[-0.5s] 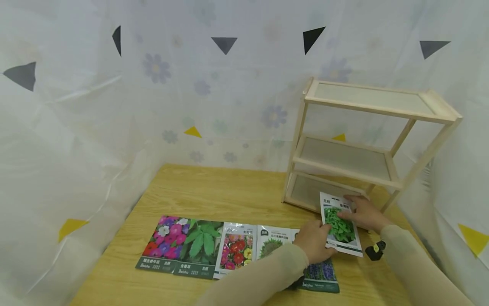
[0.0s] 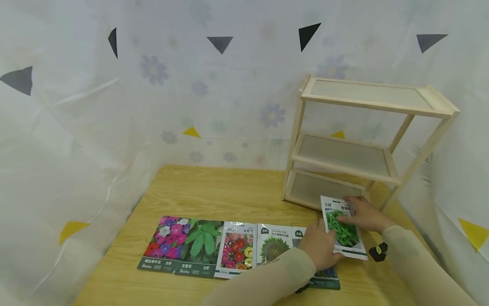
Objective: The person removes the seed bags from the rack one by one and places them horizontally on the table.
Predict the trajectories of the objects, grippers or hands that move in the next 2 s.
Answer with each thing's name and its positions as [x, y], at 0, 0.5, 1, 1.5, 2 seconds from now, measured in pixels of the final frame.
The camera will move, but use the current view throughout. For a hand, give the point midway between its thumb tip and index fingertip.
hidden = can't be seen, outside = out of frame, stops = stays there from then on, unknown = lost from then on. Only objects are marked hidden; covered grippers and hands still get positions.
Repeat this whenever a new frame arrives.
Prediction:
white seed bag with green leafy herb picture: [342, 228] [350, 243] [350, 253] [351, 257] [352, 259]
left hand: [342, 245] [353, 263] [355, 277] [357, 284] [357, 285]
right hand: [342, 209] [347, 224] [346, 234] [346, 239] [348, 240]

